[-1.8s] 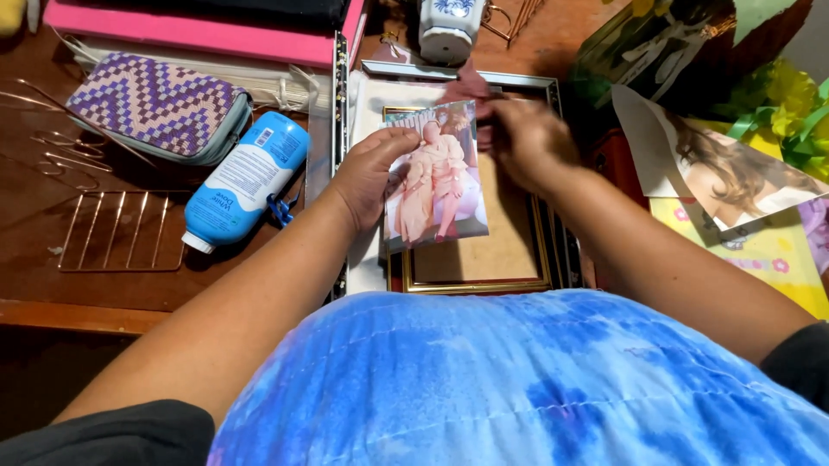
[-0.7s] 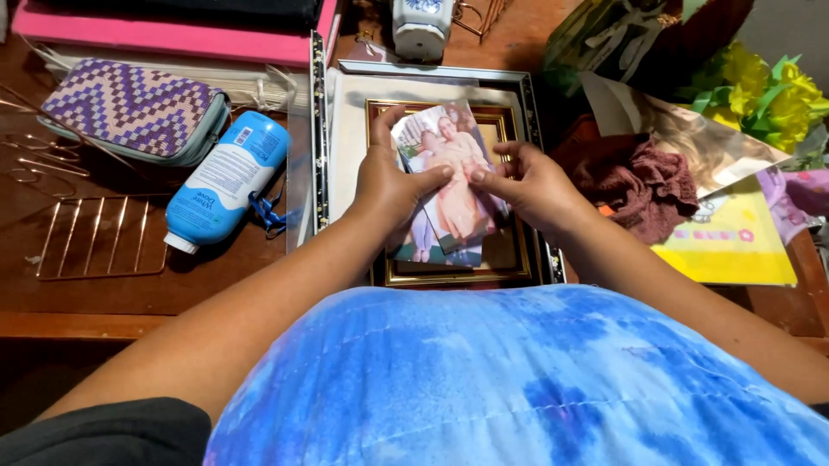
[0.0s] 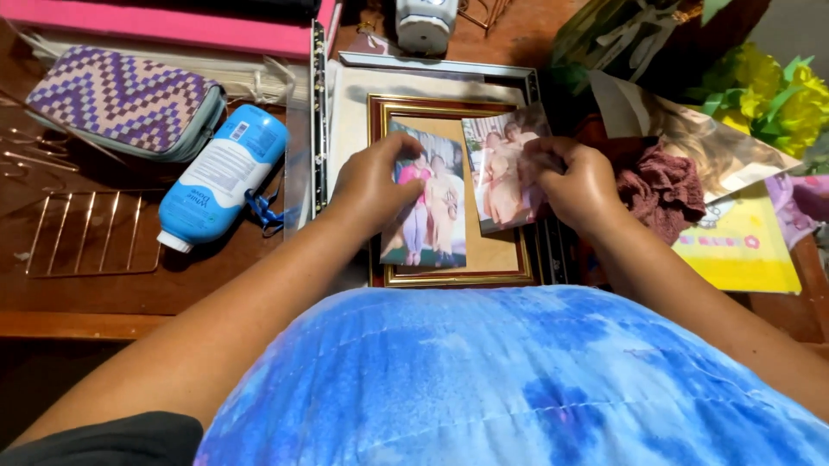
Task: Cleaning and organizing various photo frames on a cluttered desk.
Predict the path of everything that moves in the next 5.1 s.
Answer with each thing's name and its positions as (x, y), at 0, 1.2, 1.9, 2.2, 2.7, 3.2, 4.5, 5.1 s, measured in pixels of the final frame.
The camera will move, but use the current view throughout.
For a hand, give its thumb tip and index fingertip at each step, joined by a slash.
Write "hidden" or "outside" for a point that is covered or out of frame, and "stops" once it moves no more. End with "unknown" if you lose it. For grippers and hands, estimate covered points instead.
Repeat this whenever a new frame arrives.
photo of people in peach outfits: (509, 168) (445, 170) (472, 173) (469, 170) (486, 170) (489, 169) (490, 142) (490, 142)
photo of woman in bright pink top: (426, 197) (433, 235) (439, 218) (435, 216) (446, 210) (432, 200) (462, 174) (470, 200)
gold and brown photo frame: (453, 192) (453, 192) (453, 192) (464, 190) (472, 189) (471, 191) stops
left hand: (419, 177)/(411, 147) (425, 192)/(413, 152) (454, 244)/(451, 183) (458, 244)/(452, 188) (457, 250)/(443, 163) (420, 170)/(425, 134) (428, 154)/(403, 105) (439, 193)/(426, 137)
right hand: (536, 169)/(528, 150) (467, 173)/(467, 139) (486, 185)/(496, 132) (452, 206)/(478, 150) (476, 194)/(497, 148) (446, 278)/(439, 217) (490, 178)/(499, 142) (505, 192)/(496, 146)

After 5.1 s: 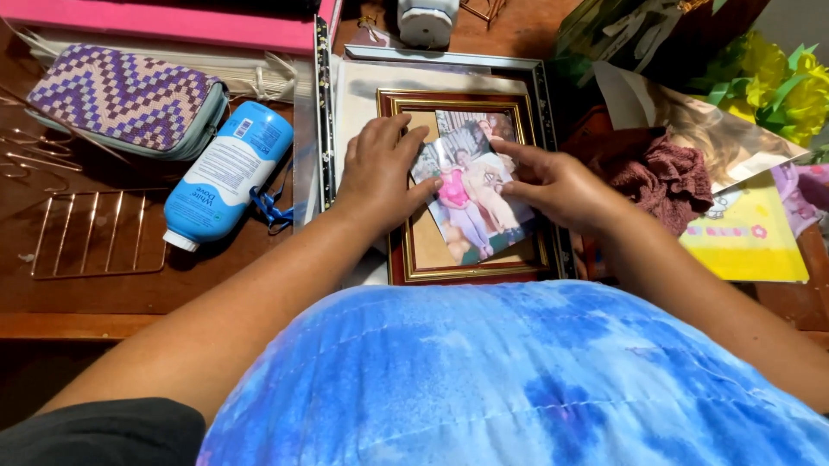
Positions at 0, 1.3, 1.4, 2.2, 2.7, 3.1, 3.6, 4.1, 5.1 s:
maroon cleaning cloth: (658, 181) (658, 181) (658, 181) (658, 181) (658, 181) (655, 161) (514, 162) (739, 64) (514, 178)
photo of people in peach outfits: (477, 133) (477, 133) (477, 133) (477, 133) (498, 155) (511, 159) (511, 173) (511, 192) (500, 194)
photo of woman in bright pink top: (469, 194) (467, 170) (474, 169) (429, 168) (431, 170) (436, 169) (423, 182) (427, 168) (421, 175)
gold and brown photo frame: (466, 186) (441, 167) (452, 168) (450, 160) (445, 166) (458, 166) (464, 182) (464, 179) (458, 178)
paper print of a woman's portrait: (693, 129) (693, 129) (693, 129) (693, 129) (693, 129) (703, 126) (495, 76) (652, 31) (668, 81)
left hand: (438, 187)/(424, 132) (400, 117)/(441, 53) (417, 109)/(450, 46) (381, 94)/(373, 52) (449, 218)/(427, 149) (443, 226)/(434, 153) (426, 220)/(433, 160) (476, 243)/(498, 213) (463, 220)/(465, 169)
right hand: (503, 186)/(494, 140) (506, 153)/(506, 142) (505, 159)/(506, 145) (457, 166)/(463, 147) (496, 135)/(517, 105) (595, 172)/(620, 131) (499, 134)/(501, 94) (783, 50)/(772, 37) (530, 128)/(537, 110)

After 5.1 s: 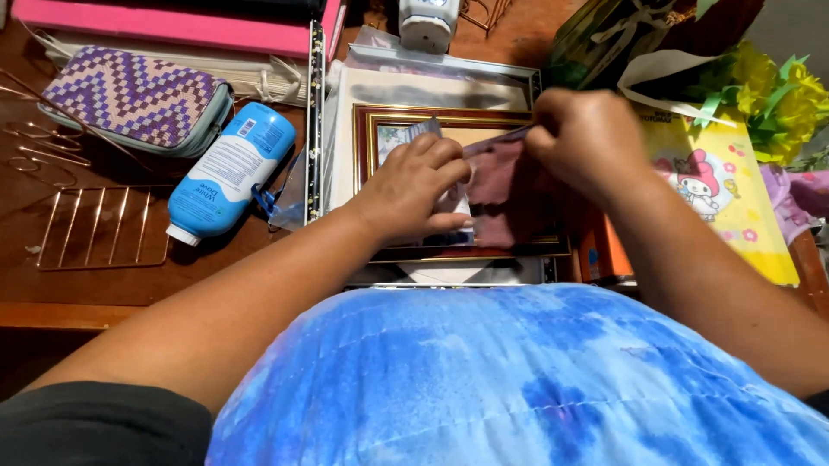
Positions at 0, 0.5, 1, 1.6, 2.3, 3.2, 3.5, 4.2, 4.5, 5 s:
maroon cleaning cloth: (512, 188) (516, 206) (537, 193) (474, 176) (462, 199) (546, 173) (544, 174) (554, 229) (460, 183) (406, 191)
photo of people in peach outfits: (498, 203) (484, 207) (484, 207) (484, 207) (484, 207) (511, 196) (505, 193) (503, 197) (505, 170) (505, 170)
photo of woman in bright pink top: (421, 179) (428, 184) (419, 190) (423, 197) (415, 187) (424, 173) (427, 185) (425, 181) (420, 166) (420, 166)
left hand: (463, 224)/(466, 174) (460, 216)/(470, 117) (449, 227)/(464, 172) (437, 191)/(432, 126) (443, 237)/(441, 173) (482, 232)/(489, 188) (460, 239)/(447, 153) (401, 256)/(440, 217) (411, 232)/(434, 227) (400, 239)/(407, 241)
right hand: (533, 133)/(539, 115) (479, 175)/(459, 131) (528, 171)/(518, 149) (489, 116)/(481, 97) (479, 192)/(449, 152) (529, 187)/(537, 145) (525, 166)/(540, 141) (529, 262)/(519, 199) (461, 188)/(440, 157) (414, 202)/(393, 179)

